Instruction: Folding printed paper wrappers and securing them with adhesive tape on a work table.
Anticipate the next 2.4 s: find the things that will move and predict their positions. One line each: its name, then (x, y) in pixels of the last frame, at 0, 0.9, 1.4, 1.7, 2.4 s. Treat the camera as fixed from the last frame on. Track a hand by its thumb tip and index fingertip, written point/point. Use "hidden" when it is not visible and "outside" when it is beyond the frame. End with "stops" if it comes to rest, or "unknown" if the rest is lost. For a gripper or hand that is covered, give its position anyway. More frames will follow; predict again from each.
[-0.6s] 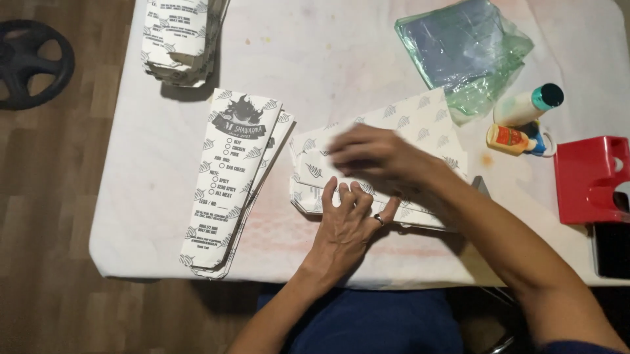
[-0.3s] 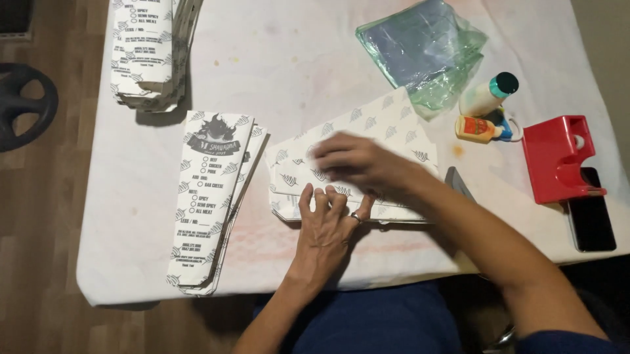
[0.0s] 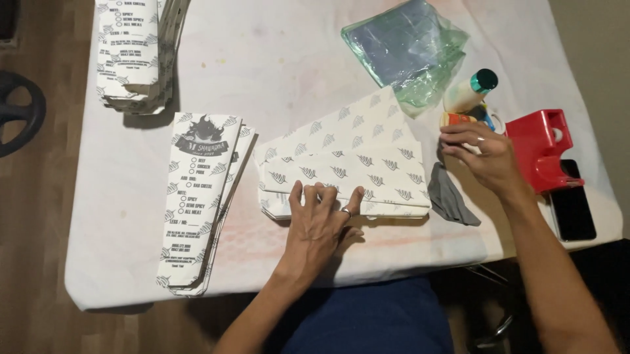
folded printed paper wrapper: (345, 182) (341, 189) (345, 187) (278, 148) (204, 184)
left hand: (361, 233)/(362, 189) (337, 206)/(333, 190) (322, 198)/(319, 207) (221, 179)/(220, 161) (221, 229)/(180, 208)
right hand: (440, 151)/(440, 142) (317, 172)/(311, 165) (445, 163)/(447, 156) (440, 163)/(447, 155) (378, 208)/(376, 201)

